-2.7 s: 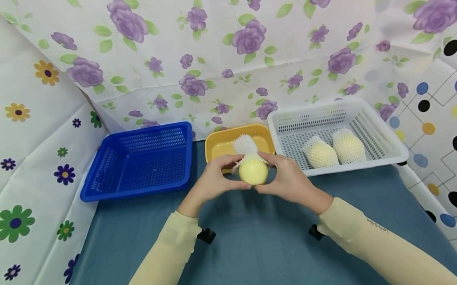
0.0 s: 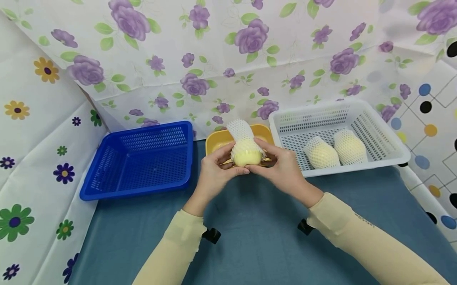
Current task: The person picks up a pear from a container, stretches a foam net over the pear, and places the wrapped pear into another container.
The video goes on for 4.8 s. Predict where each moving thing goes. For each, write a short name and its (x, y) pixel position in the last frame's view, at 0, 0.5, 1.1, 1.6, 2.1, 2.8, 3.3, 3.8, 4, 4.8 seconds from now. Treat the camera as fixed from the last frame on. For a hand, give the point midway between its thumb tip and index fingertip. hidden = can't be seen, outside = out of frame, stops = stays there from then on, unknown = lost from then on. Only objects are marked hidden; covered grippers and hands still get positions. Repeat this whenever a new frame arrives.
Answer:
yellow pear: (246, 153) (244, 150) (246, 148) (245, 147) (244, 146) (245, 144) (245, 144) (243, 144) (244, 143) (246, 137)
right hand: (249, 153) (251, 154) (250, 149) (253, 151) (249, 148) (252, 149) (248, 146) (253, 146) (253, 146) (253, 141)

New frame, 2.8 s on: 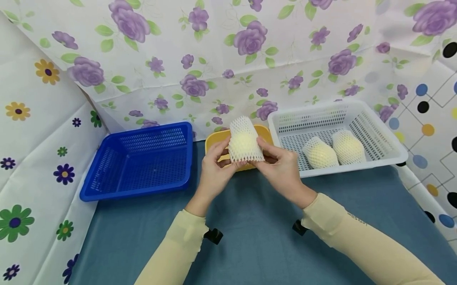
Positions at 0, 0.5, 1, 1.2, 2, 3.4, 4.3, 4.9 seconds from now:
left hand: (234, 148) (232, 148) (234, 147) (234, 147) (233, 148) (228, 140) (236, 143) (233, 143)
right hand: (251, 149) (247, 146) (252, 146) (252, 146) (252, 141) (244, 142) (247, 144) (241, 149)

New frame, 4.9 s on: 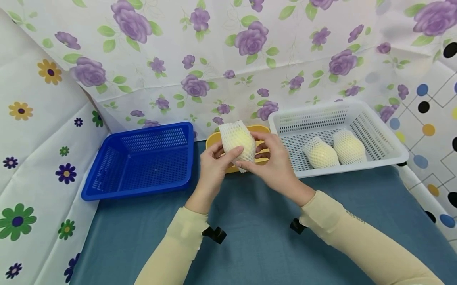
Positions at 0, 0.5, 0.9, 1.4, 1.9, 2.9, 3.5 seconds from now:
yellow pear: (240, 143) (243, 144) (247, 146) (252, 145) (278, 130) (304, 132) (296, 144)
white foam net: (238, 145) (241, 147) (245, 150) (250, 148) (276, 134) (302, 136) (295, 146)
left hand: (234, 143) (233, 143) (236, 145) (237, 145) (225, 147) (219, 154) (221, 156)
right hand: (242, 149) (243, 144) (243, 146) (249, 144) (273, 131) (297, 137) (293, 149)

